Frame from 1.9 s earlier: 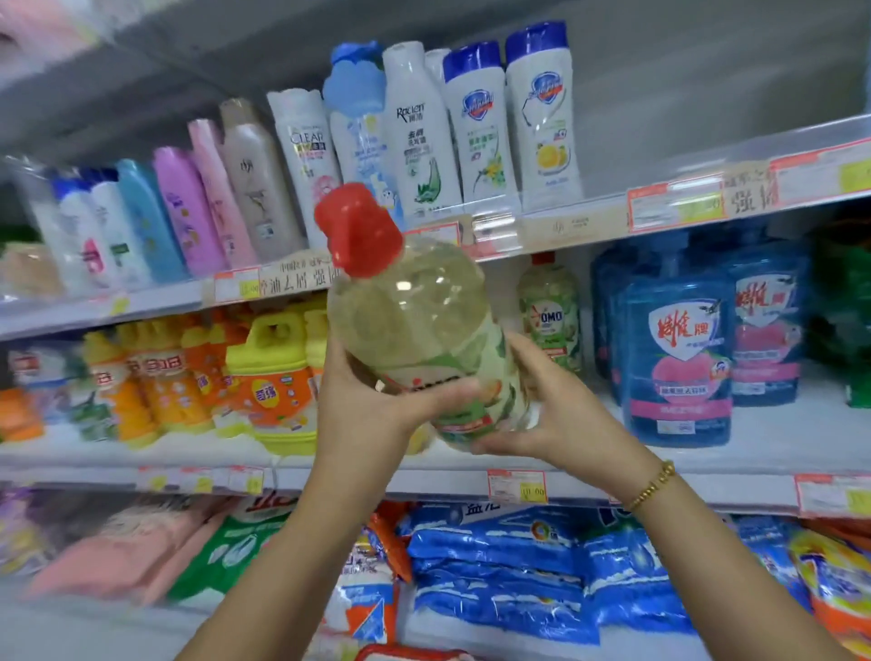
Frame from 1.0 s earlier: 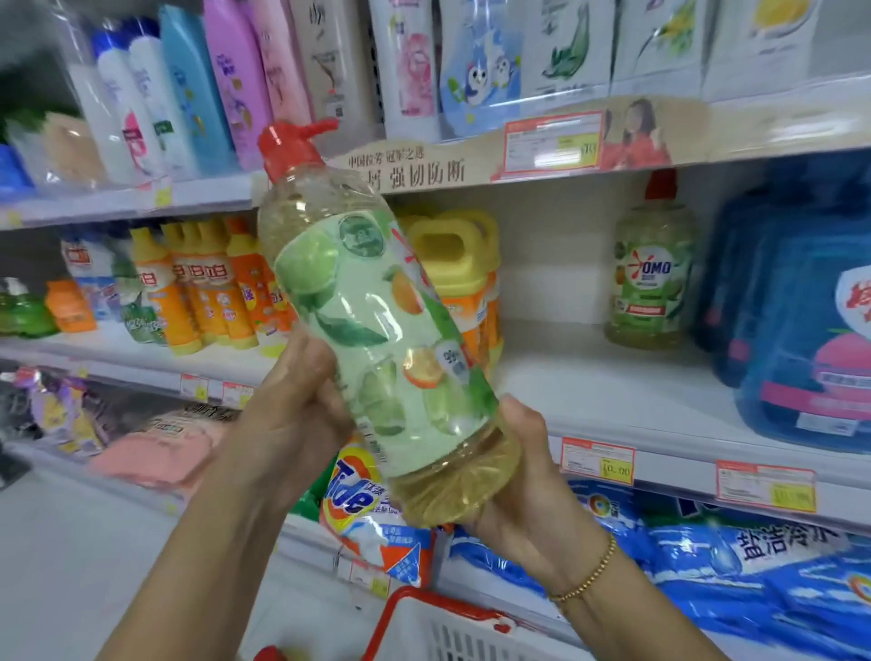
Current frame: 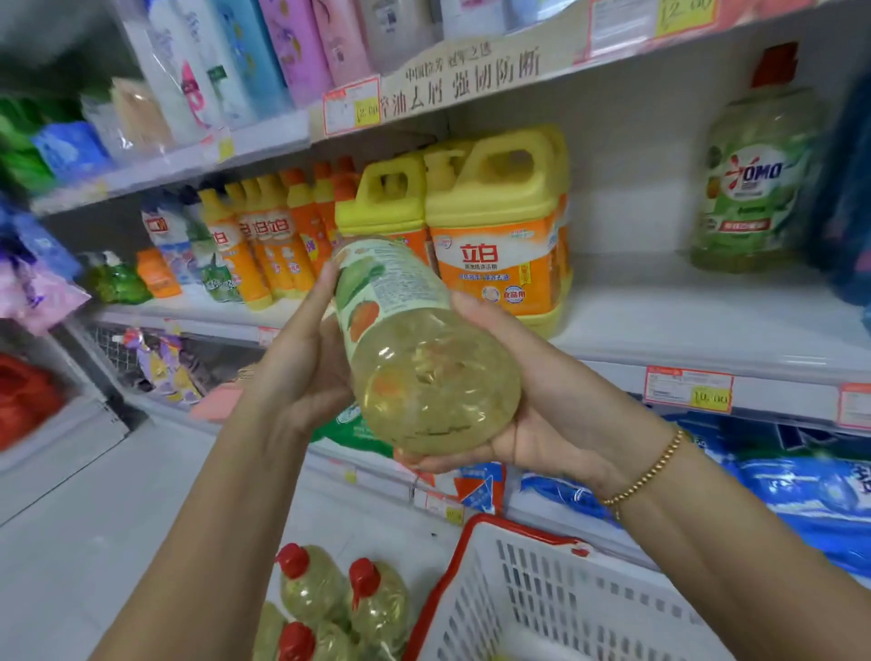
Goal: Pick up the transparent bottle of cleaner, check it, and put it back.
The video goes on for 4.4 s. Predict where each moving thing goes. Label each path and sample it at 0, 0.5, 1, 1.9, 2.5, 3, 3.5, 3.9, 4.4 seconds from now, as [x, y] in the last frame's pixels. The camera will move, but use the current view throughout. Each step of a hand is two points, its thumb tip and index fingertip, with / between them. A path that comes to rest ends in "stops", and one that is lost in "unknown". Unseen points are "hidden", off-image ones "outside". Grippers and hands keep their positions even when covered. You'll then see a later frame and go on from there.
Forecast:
clear OMO cleaner bottle with red pump: [412, 348] [450, 303] [651, 261] [683, 196] [675, 168] stops
clear OMO cleaner bottle with red pump: [755, 177] [755, 177] [755, 177] [755, 177] [767, 180] [795, 193] [713, 200] [577, 221] [488, 231]
left hand: [339, 264]/[405, 293] [364, 259]/[435, 279] [705, 311]/[594, 223] [711, 186]/[645, 175] [790, 121]/[736, 67] [859, 155]/[804, 126] outside/[817, 42] [652, 220]/[564, 40] [528, 218]/[519, 180]
right hand: [458, 310]/[400, 346] [512, 265]/[413, 345] [699, 268]/[673, 312] [761, 295]/[763, 296] [794, 240]/[806, 218] [806, 244]/outside [672, 296]/[748, 170] [574, 369]/[614, 222] [541, 326]/[540, 215]

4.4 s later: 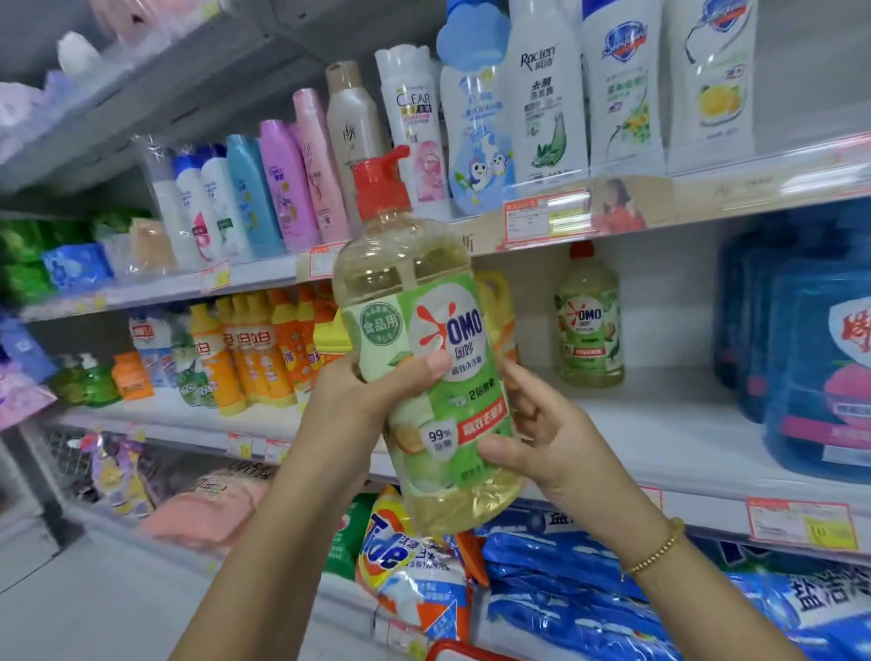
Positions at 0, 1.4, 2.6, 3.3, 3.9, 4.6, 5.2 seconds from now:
clear OMO cleaner bottle with red pump: [429, 375] [443, 396] [650, 338] [654, 332] [652, 315] hidden hidden
left hand: [451, 376]/[450, 339] [390, 344]/[396, 349] [713, 326]/[663, 322] [682, 381]/[646, 357] [682, 348]/[637, 359] [416, 514]/[383, 547] outside
right hand: [465, 458]/[471, 361] [480, 445]/[515, 348] [738, 391]/[723, 359] [691, 408]/[686, 379] [691, 417]/[700, 427] [448, 514]/[464, 522] outside

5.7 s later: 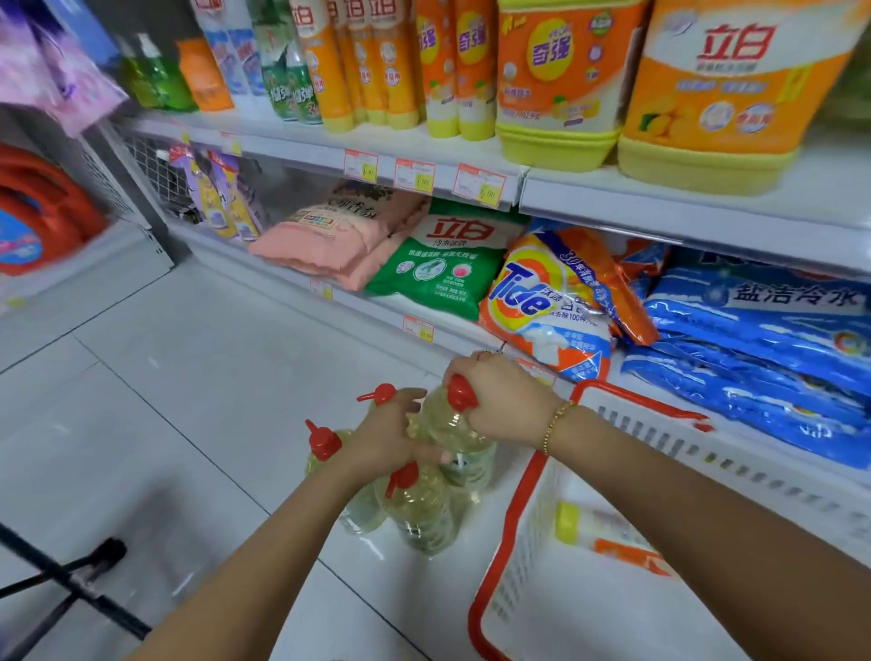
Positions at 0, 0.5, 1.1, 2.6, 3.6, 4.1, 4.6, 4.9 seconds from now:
clear OMO cleaner bottle with red pump: [459, 436] [838, 167] outside outside stops
clear OMO cleaner bottle with red pump: [421, 507] hidden hidden hidden [417, 498] [751, 180] outside outside
left hand: [453, 460]/[429, 393] [741, 329]/[698, 206] outside outside [415, 541]/[397, 483] [709, 328]/[668, 183] outside outside
right hand: [466, 407]/[446, 384] outside outside outside [393, 478]/[404, 450] outside unknown

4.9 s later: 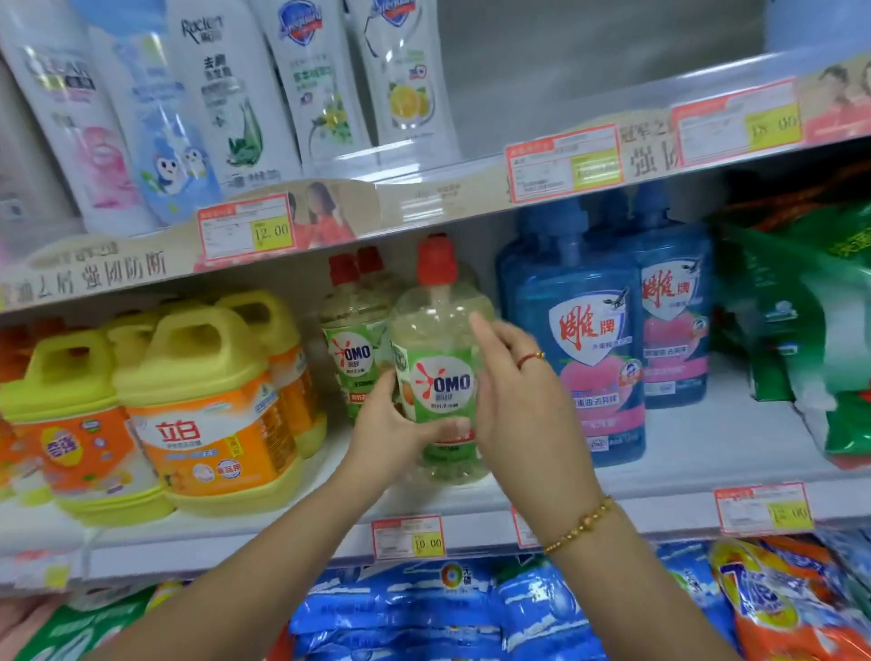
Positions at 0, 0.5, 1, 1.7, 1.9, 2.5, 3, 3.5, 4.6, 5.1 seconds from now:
clear OMO cleaner bottle with red pump: [444, 375] [443, 344] [450, 337] [450, 337] [450, 337] [450, 337] [450, 337] [450, 337] [450, 337] hidden
clear OMO cleaner bottle with red pump: hidden hidden hidden outside outside outside outside [356, 381] [321, 355] [321, 355]
left hand: [465, 427]/[431, 374] [460, 377]/[425, 365] [379, 432]/[334, 467] outside outside unknown
right hand: [476, 385]/[471, 311] [483, 471]/[476, 491] [390, 447]/[411, 480] outside outside outside outside/[19, 660] [393, 463]/[405, 396] [168, 654]/[205, 656] outside

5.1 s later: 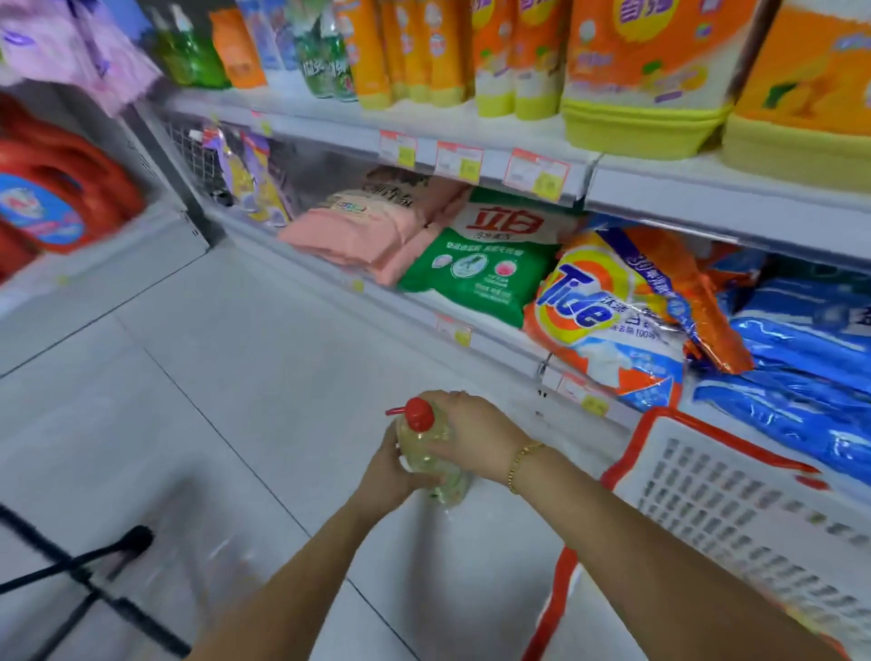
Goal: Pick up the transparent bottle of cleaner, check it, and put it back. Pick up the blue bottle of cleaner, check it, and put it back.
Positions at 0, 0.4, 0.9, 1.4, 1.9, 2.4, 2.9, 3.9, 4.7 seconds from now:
clear OMO cleaner bottle with red pump: [433, 454] [430, 460] [646, 376] hidden hidden outside outside hidden hidden
left hand: [448, 488]/[417, 424] [458, 499]/[430, 435] [612, 470]/[583, 344] unknown
right hand: [415, 443]/[416, 402] [416, 435]/[426, 416] [748, 215]/[698, 119] unknown

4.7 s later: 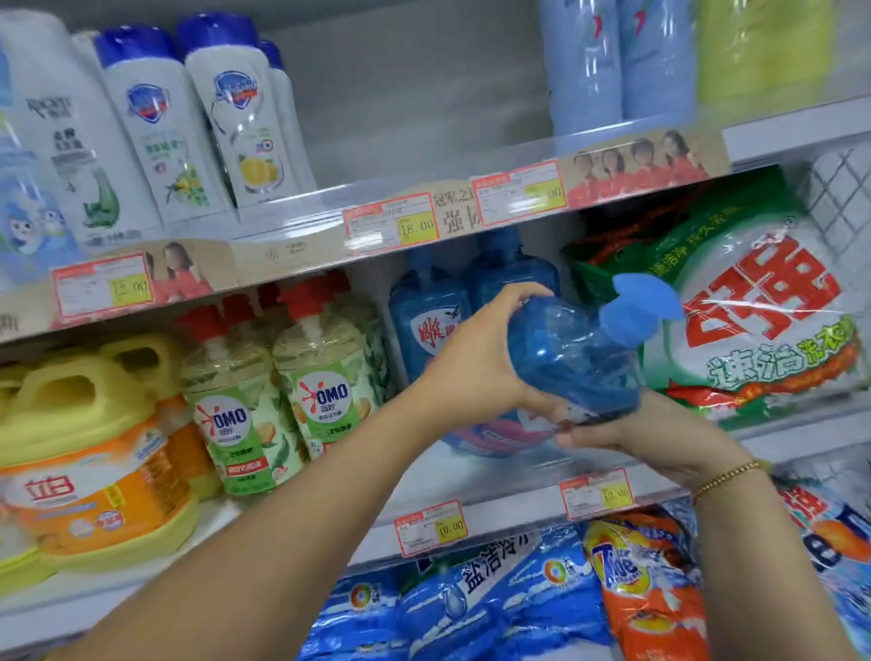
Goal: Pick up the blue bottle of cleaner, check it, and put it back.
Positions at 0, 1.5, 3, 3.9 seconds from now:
blue pump bottle of cleaner with peach label: [558, 371] [126, 555] outside outside
left hand: [569, 412]/[555, 299] [2, 481]/[149, 416] [532, 594]/[569, 541] outside
right hand: [558, 448]/[541, 395] outside/[185, 606] outside outside

